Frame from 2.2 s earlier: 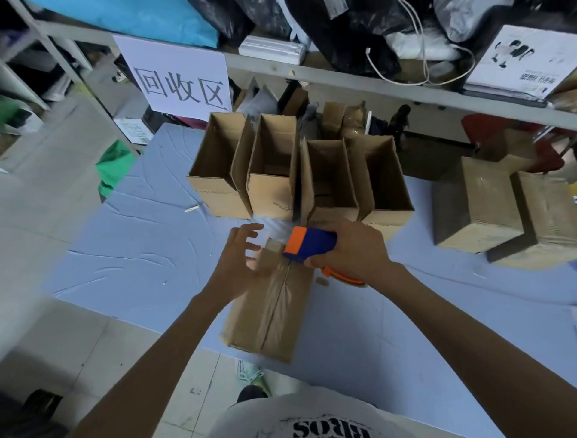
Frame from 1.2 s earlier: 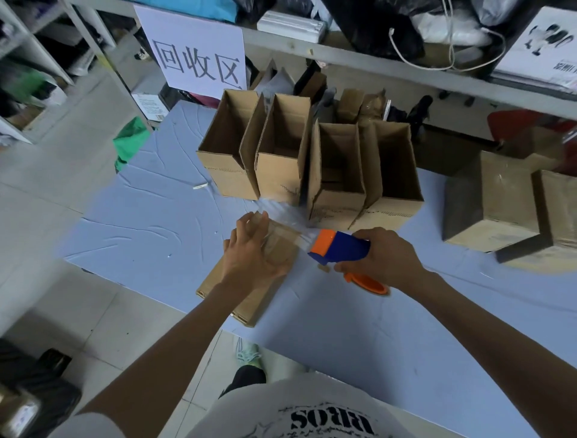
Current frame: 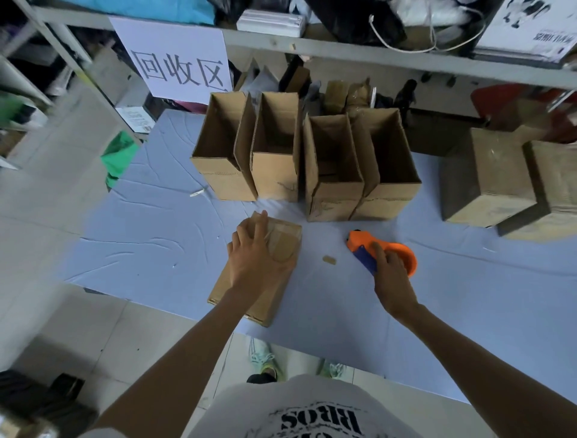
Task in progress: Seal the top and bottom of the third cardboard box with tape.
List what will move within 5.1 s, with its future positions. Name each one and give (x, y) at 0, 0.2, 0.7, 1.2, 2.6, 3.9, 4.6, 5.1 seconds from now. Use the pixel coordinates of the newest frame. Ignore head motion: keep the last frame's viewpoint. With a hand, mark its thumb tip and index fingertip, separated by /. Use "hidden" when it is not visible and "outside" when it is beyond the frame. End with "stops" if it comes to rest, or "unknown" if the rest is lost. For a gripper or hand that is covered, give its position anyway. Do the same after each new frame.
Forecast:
taped cardboard box: (257, 271) (263, 269) (319, 270) (323, 271) (324, 276) (328, 274) (325, 276) (313, 279)
orange and blue tape dispenser: (380, 254) (382, 256) (405, 275) stops
left hand: (296, 252)/(262, 213) (302, 251)/(269, 211) (301, 229)/(289, 215) (299, 226)/(294, 213) (300, 228)/(300, 232) (306, 215)/(304, 203) (298, 213)/(294, 203) (287, 203)/(298, 209)
right hand: (381, 275)/(372, 248) (351, 257)/(356, 245) (350, 224)/(354, 219) (357, 228)/(363, 219) (349, 230)/(353, 234) (335, 219)/(352, 219) (337, 214)/(350, 221) (357, 226)/(360, 211)

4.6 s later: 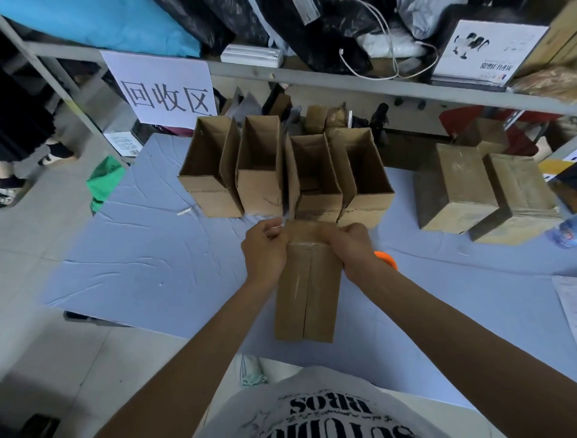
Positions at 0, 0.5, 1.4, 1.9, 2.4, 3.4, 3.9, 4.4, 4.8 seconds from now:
taped cardboard box: (308, 281) (297, 284) (296, 280) (294, 276) (279, 280) (259, 288) (261, 292) stops
orange and blue tape dispenser: (383, 262) (383, 262) (383, 262) (383, 262) (383, 262) (356, 254) (342, 235) (336, 239) (340, 225)
left hand: (281, 224)/(278, 215) (271, 214)/(282, 220) (305, 287)/(283, 224) (291, 249)/(253, 227) (296, 260)/(273, 242) (294, 283)/(267, 249) (307, 245)/(321, 231) (298, 233)/(302, 225) (295, 224)/(298, 222)
right hand: (318, 223)/(331, 230) (337, 234)/(340, 220) (309, 279)/(284, 246) (294, 261)/(314, 257) (301, 282)/(306, 293) (361, 279)/(368, 267) (348, 265)/(352, 254) (338, 264)/(343, 233) (330, 254)/(340, 218)

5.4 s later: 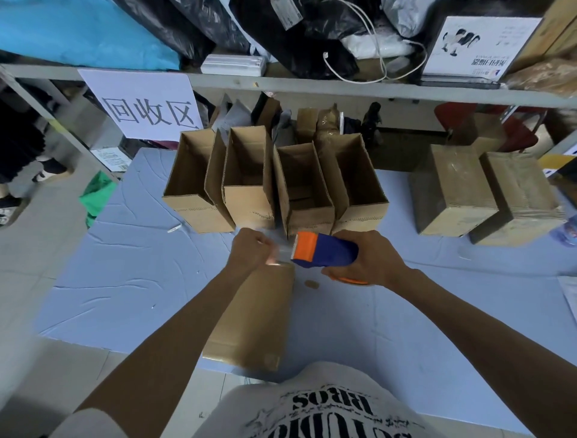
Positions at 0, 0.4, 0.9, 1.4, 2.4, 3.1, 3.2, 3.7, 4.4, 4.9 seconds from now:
taped cardboard box: (253, 314) (253, 314) (253, 314) (253, 314) (258, 314) (277, 315) (277, 319) (256, 312) (239, 305) (239, 305)
orange and blue tape dispenser: (329, 255) (346, 264) (343, 263) (341, 263) (339, 269) (352, 273) (346, 275) (281, 260) (312, 277) (317, 284)
left hand: (266, 251)/(273, 252) (270, 256)/(273, 260) (282, 258)/(279, 253) (280, 258)/(277, 253) (279, 259)/(260, 233) (308, 274)/(268, 250) (304, 278)/(270, 253) (279, 271)/(238, 235) (277, 285)/(235, 238) (280, 284)/(235, 238)
right hand: (324, 269)/(329, 237) (340, 279)/(345, 246) (339, 277)/(344, 245) (336, 278)/(342, 247) (335, 283)/(341, 251) (340, 280)/(346, 244) (334, 281)/(341, 247) (270, 259)/(288, 236) (301, 279)/(315, 257) (303, 285)/(318, 261)

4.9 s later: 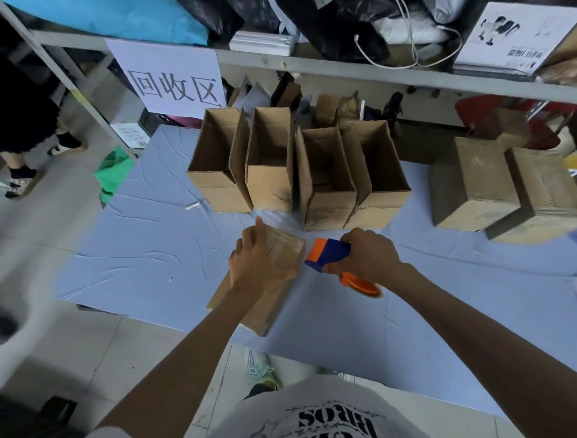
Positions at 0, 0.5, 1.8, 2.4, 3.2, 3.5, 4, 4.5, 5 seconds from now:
taped cardboard box: (259, 280) (256, 277) (304, 271) (304, 279) (303, 282) (304, 280) (306, 280) (304, 279) (306, 284)
orange and blue tape dispenser: (339, 264) (336, 259) (380, 266) stops
left hand: (299, 264)/(258, 216) (287, 262)/(254, 218) (306, 234)/(272, 210) (289, 240)/(280, 228) (278, 235)/(280, 238) (278, 233)/(281, 238) (284, 225)/(278, 216) (280, 221)/(271, 216) (275, 227)/(269, 222)
right hand: (322, 265)/(338, 244) (326, 273)/(339, 255) (330, 228)/(334, 224) (328, 246)/(334, 233) (330, 237)/(333, 241) (329, 232)/(332, 237) (320, 230)/(326, 227) (325, 227)/(317, 227) (318, 230)/(314, 231)

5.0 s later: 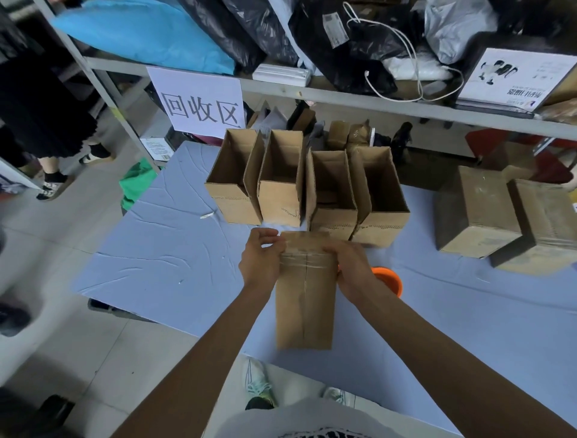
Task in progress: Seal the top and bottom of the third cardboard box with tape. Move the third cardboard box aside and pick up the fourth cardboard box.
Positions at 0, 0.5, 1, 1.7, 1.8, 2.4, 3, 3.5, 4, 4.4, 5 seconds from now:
taped cardboard box: (306, 291) (305, 295) (309, 299) (308, 301) (308, 301) (373, 291) (458, 264) (438, 211) (428, 194) (426, 200) (423, 211)
sealed cardboard box: (476, 211) (476, 211) (476, 211) (476, 211) (476, 211) (476, 211) (476, 211) (476, 211) (475, 189) (472, 196) (475, 207)
left hand: (281, 237)/(275, 232) (286, 244)/(285, 244) (294, 273)/(289, 256) (287, 267)/(291, 258) (289, 269)/(287, 249) (363, 278)/(350, 255) (465, 259)/(448, 232) (461, 190)/(434, 181) (436, 175)/(426, 177) (433, 187)/(426, 188) (431, 200)/(427, 201)
right hand: (320, 242)/(316, 242) (320, 254)/(321, 249) (313, 271)/(315, 254) (314, 277)/(320, 258) (312, 279)/(330, 252) (393, 281)/(409, 276) (495, 260)/(505, 256) (483, 188)/(483, 188) (467, 185)/(475, 183) (474, 200)/(480, 186) (500, 230)/(490, 199)

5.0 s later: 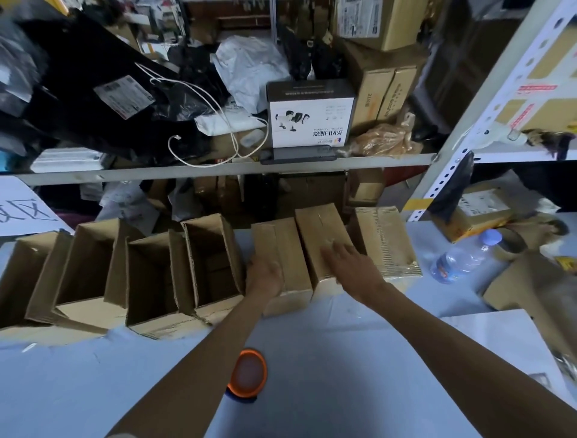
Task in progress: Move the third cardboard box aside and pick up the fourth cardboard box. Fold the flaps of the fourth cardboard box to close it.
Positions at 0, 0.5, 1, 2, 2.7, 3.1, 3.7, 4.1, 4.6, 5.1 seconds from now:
open cardboard box: (215, 267) (215, 267) (216, 272) (237, 377) outside (122, 420) (115, 425) (118, 419) stops
sealed cardboard box: (326, 247) (336, 257) (340, 262) stops
left hand: (273, 262)/(272, 261) (276, 264)/(275, 257) (203, 289)/(188, 257) (157, 338)/(152, 318) outside/(21, 428) (3, 425)/(18, 412) outside/(15, 424) outside/(23, 421) (29, 428)/(37, 425) outside/(37, 429)
right hand: (341, 276)/(325, 247) (339, 290)/(334, 262) (275, 294)/(275, 271) (304, 379)/(283, 358) (120, 413)/(126, 405) (150, 398)/(177, 373) (145, 413)/(154, 397) (142, 390)/(159, 384) (130, 396)/(134, 394) (129, 424)/(128, 411)

